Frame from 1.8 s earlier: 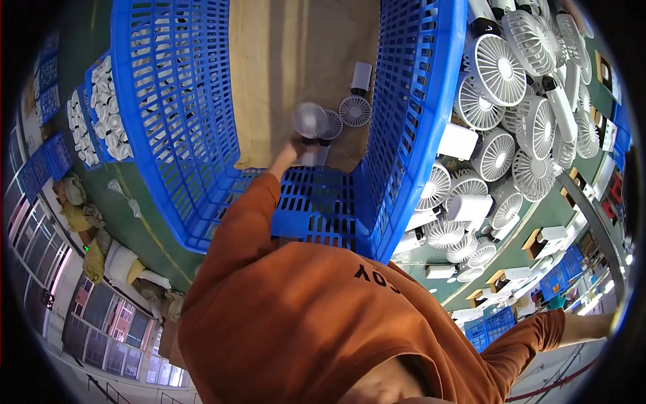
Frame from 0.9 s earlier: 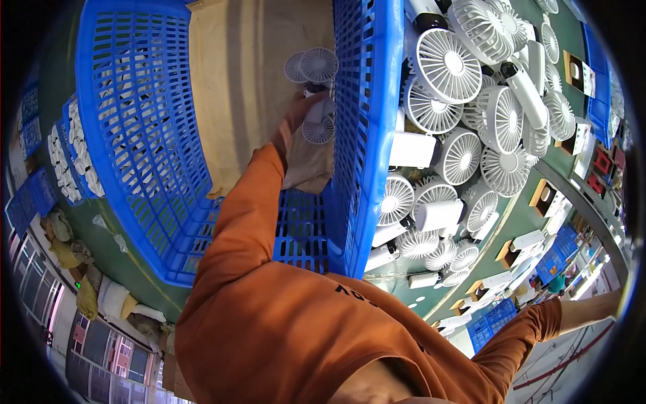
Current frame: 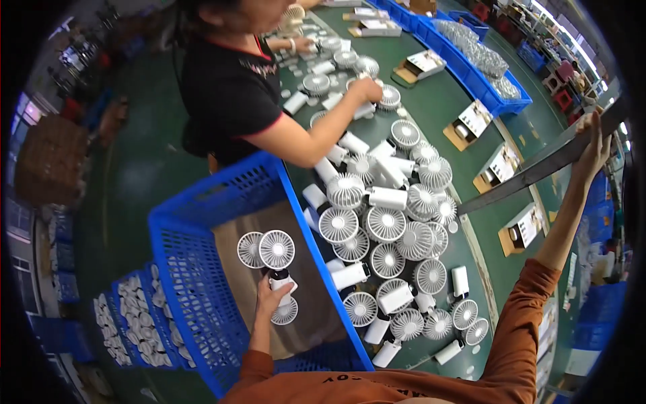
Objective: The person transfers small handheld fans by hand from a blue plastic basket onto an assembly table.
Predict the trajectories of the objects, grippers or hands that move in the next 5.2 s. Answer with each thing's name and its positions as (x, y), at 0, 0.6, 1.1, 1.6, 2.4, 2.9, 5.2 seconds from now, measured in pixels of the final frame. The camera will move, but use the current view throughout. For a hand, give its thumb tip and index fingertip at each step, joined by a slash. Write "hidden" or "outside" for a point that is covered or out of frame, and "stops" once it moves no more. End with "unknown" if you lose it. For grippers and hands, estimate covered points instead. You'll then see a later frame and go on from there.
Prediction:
pair of white handheld fans: (273, 263) (294, 209) (385, 239) (381, 263) (404, 180) (393, 141) hidden
white handheld fan: (284, 306) (322, 281) (377, 308) (352, 324) (345, 324) (319, 327) (396, 387)
left hand: (291, 284)/(281, 271) (312, 250)/(309, 223) (395, 276)/(393, 254) (396, 303)/(389, 272) (350, 312)/(340, 292) (319, 315)/(319, 307) (382, 399)/(385, 380)
right hand: (596, 117)/(593, 106) (591, 101)/(587, 93) (418, 246)/(415, 225) (388, 276)/(375, 254) (408, 177)/(396, 179) (395, 143)/(393, 147) (425, 365)/(421, 351)

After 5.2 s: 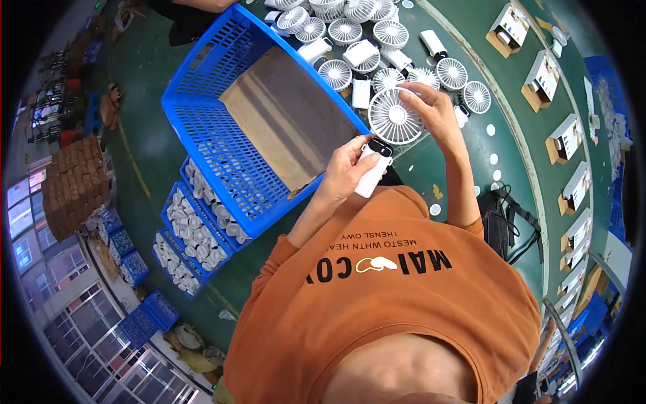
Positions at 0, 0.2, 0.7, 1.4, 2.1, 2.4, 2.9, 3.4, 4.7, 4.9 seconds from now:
white handheld fan: (388, 135) (390, 143) (404, 156) (423, 156) (337, 29) outside hidden hidden hidden hidden
left hand: (378, 155)/(379, 137) (382, 164)/(382, 144) (397, 177)/(397, 158) (414, 179)/(413, 155) (340, 48)/(330, 33) outside (298, 3)/outside (273, 76)/(261, 73) (310, 10)/(290, 25) (305, 8)/(289, 24)
right hand: (403, 94)/(401, 91) (405, 101)/(401, 95) (422, 114)/(417, 105) (448, 118)/(441, 110) (450, 112)/(445, 110) (443, 117)/(440, 114) (436, 120)/(433, 118) (391, 123)/(389, 123) (334, 70)/(333, 64) (333, 67)/(330, 62)

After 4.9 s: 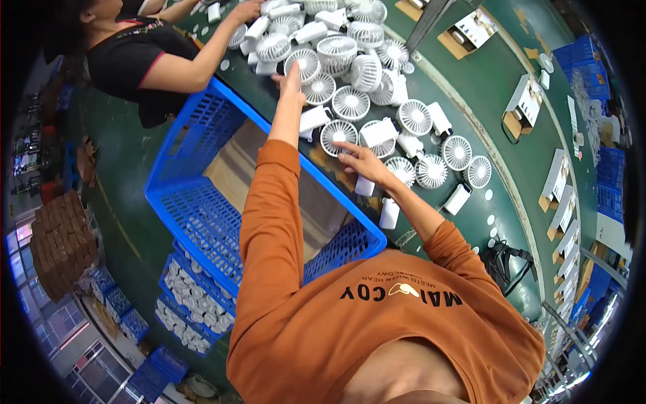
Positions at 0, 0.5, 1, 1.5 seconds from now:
left hand: (292, 62)/(273, 78) (318, 115)/(293, 111) (330, 132)/(306, 124) (384, 158)/(364, 142)
right hand: (339, 161)/(333, 148) (395, 221)/(389, 214) (388, 191)/(384, 181) (421, 194)/(423, 181)

